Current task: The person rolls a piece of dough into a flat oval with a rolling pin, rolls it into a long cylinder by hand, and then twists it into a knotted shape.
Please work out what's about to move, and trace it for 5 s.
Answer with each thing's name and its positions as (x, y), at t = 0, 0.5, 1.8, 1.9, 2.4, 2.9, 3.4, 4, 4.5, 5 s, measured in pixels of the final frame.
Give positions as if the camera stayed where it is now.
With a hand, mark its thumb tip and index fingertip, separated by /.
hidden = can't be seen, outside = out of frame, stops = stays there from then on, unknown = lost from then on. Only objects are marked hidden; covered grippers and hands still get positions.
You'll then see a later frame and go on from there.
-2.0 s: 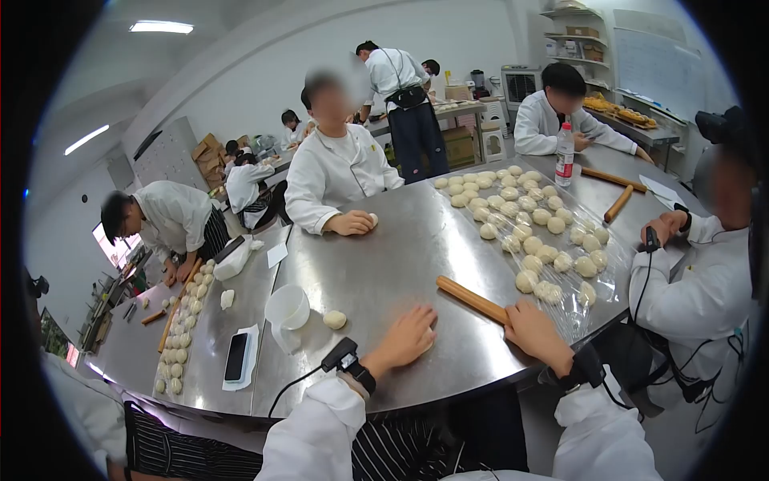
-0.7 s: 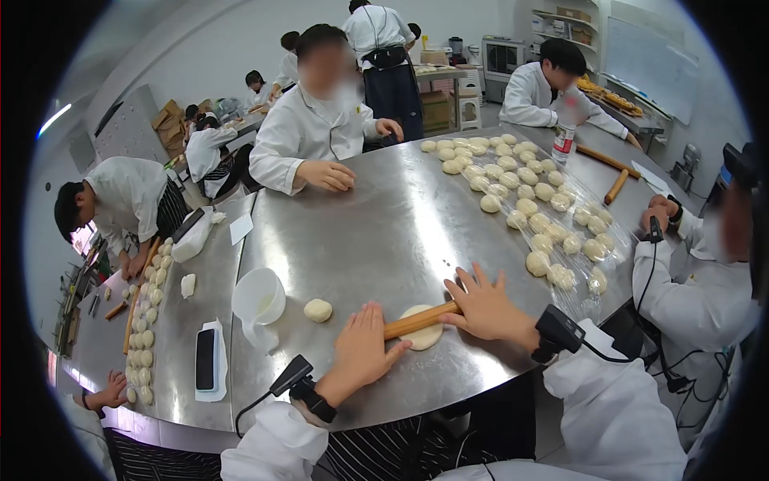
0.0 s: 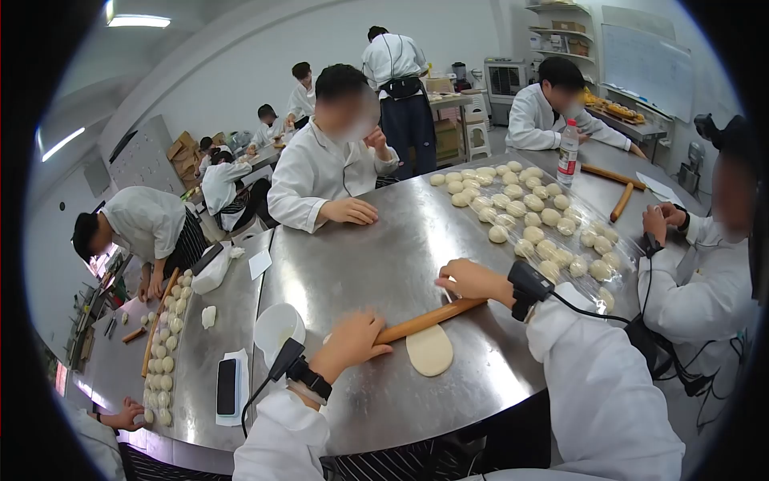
wooden rolling pin: (423, 321) (409, 298) (433, 392) (435, 398) (447, 416) (439, 369) (412, 319) (422, 299) (425, 341) (440, 388)
piece of pale dough: (429, 349) (428, 346) (432, 363) (433, 365) (434, 368) (433, 364) stops
left hand: (389, 341)/(381, 325) (391, 323)/(379, 317) (434, 431)/(409, 386) (437, 444)/(413, 400) (398, 436)/(404, 414) (422, 396)/(404, 360) (388, 295)/(375, 278) (403, 319)/(402, 305) (394, 321)/(386, 302) (434, 432)/(412, 387)
right hand: (437, 287)/(443, 283) (431, 279)/(445, 277) (478, 397)/(479, 360) (484, 409)/(486, 371) (499, 406)/(493, 387) (468, 384)/(470, 345) (429, 274)/(437, 264) (438, 270)/(447, 272) (450, 299)/(451, 277) (478, 389)/(481, 354)

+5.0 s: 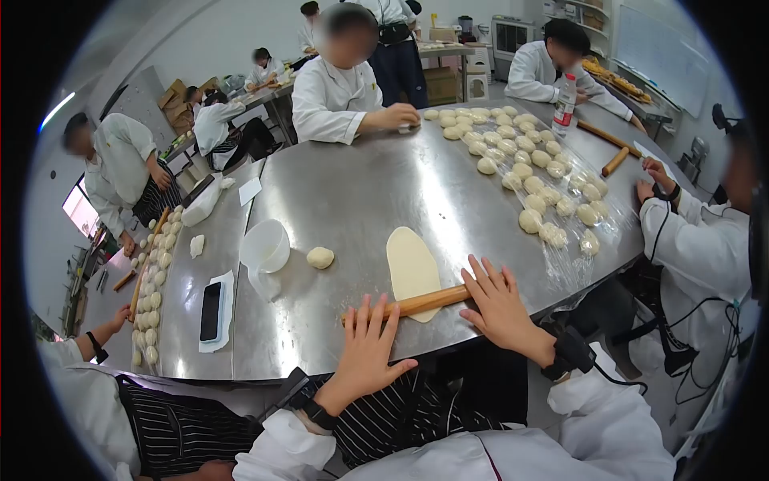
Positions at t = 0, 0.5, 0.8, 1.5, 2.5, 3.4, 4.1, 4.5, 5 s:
wooden rolling pin: (421, 303) (427, 318) (435, 336) (411, 249) (466, 213) (492, 223) stops
piece of pale dough: (413, 273) (415, 278) (415, 279) (416, 280) (415, 278) (414, 283) (391, 292) (380, 262) (393, 276)
left hand: (413, 351)/(392, 300) (399, 327)/(389, 293) (389, 360)/(401, 333) (399, 248)/(386, 217) (405, 228)/(419, 216) (405, 240)/(411, 238) (373, 266)/(377, 259) (345, 252)/(347, 247) (362, 304)/(365, 297)
right hand: (459, 308)/(463, 272) (457, 309)/(458, 278) (482, 340)/(475, 315) (428, 228)/(435, 207) (466, 222)/(474, 223) (432, 283)/(437, 268) (411, 303)/(415, 296) (426, 252)/(424, 244) (434, 289)/(425, 283)

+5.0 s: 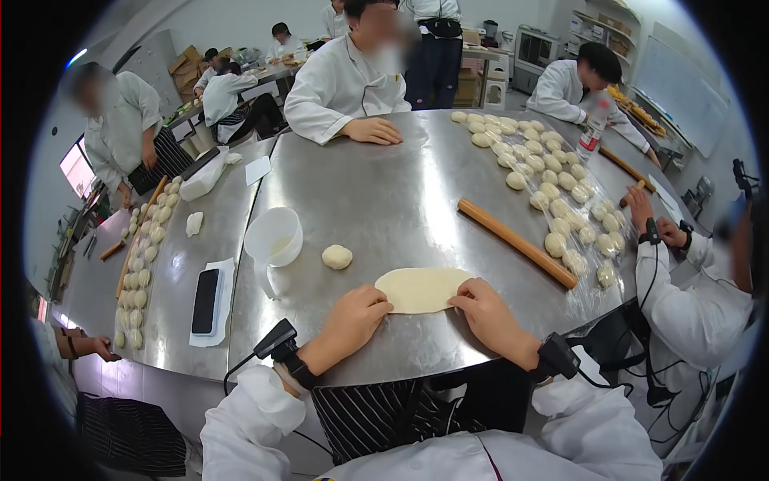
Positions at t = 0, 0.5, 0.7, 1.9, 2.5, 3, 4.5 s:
left hand: (384, 315)/(389, 308) (378, 329)/(389, 316) (374, 336)/(387, 322) (394, 364)/(389, 338) (431, 347)/(428, 319) (421, 356)/(427, 326) (423, 369)/(433, 346)
right hand: (462, 307)/(454, 300) (471, 316)/(464, 306) (476, 326)/(467, 311) (482, 335)/(474, 329) (448, 337)/(445, 315) (453, 338)/(446, 321) (527, 294)/(526, 277)

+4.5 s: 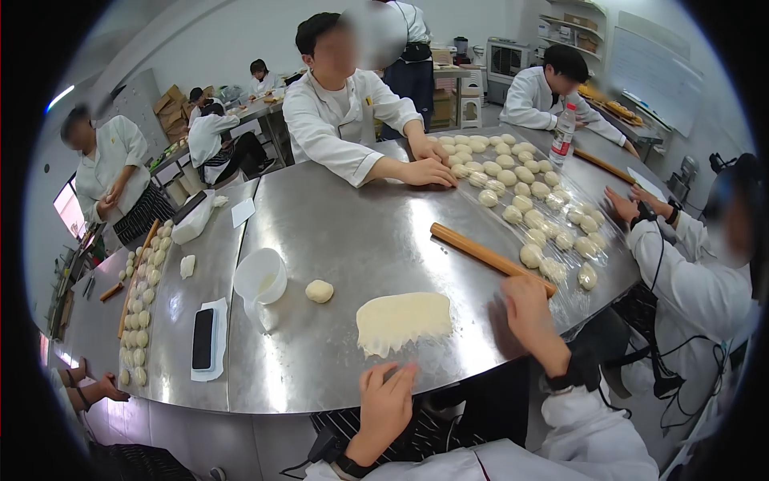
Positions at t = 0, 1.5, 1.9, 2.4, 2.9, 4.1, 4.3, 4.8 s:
wooden rolling pin: (495, 260) (407, 301) (396, 273) (449, 251) (481, 264) stops
left hand: (406, 388)/(412, 366) (380, 318)/(366, 280) (361, 254)/(355, 233) (339, 276)/(347, 257) (375, 306)/(391, 283) (385, 350)/(386, 310) (396, 341)/(397, 303) (404, 356)/(401, 314)
right hand: (502, 308)/(500, 292) (437, 294)/(444, 264) (423, 235)/(426, 227) (464, 264)/(466, 256) (423, 298)/(413, 279) (443, 343)/(428, 305) (418, 339)/(408, 297) (414, 362)/(408, 316)

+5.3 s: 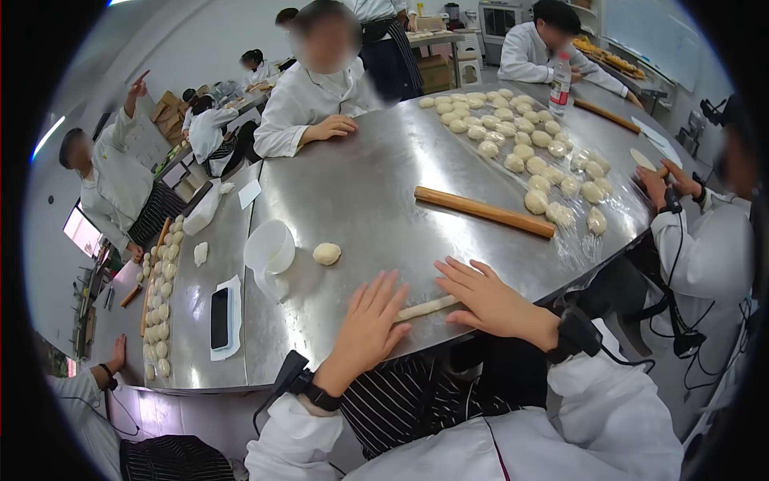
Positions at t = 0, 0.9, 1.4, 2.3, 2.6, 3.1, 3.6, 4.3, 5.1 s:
piece of pale dough: (424, 308) (417, 288) (414, 278) (414, 287) (406, 289) (413, 286) (405, 289) (422, 305) (410, 290)
left hand: (404, 330)/(404, 290) (405, 292)/(402, 259) (412, 302)/(396, 259) (362, 327)/(338, 290) (373, 317)/(356, 283) (406, 321)/(392, 280) (371, 330)/(358, 289) (381, 348)/(367, 306) (344, 326)/(323, 290)
right hand: (452, 321)/(445, 290) (408, 304)/(406, 265) (423, 296)/(417, 254) (484, 282)/(481, 242) (440, 313)/(440, 264) (402, 326)/(406, 279) (444, 301)/(443, 260) (463, 315)/(462, 268) (494, 282)/(489, 240)

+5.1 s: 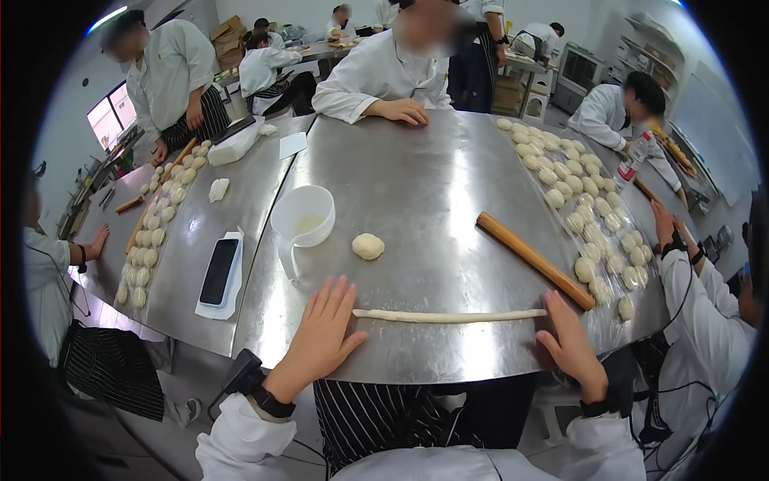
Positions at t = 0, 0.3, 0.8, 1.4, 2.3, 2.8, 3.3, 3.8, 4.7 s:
piece of pale dough: (448, 317) (452, 319) (451, 323) (456, 320) (433, 361) (448, 349) (444, 336) (426, 321) (417, 334)
left hand: (368, 335)/(358, 289) (425, 358)/(431, 314) (396, 359)/(393, 312) (334, 320)/(322, 280) (374, 338)/(392, 326) (433, 328)/(454, 325) (460, 319)/(465, 316) (425, 307)/(439, 309) (409, 337)/(416, 328)
right hand: (530, 337)/(542, 295) (451, 358)/(458, 311) (497, 356)/(508, 314) (542, 335)/(549, 305) (494, 402)/(499, 393) (517, 318)/(521, 287) (468, 340)/(431, 307) (449, 333)/(433, 305) (416, 371)/(424, 338)

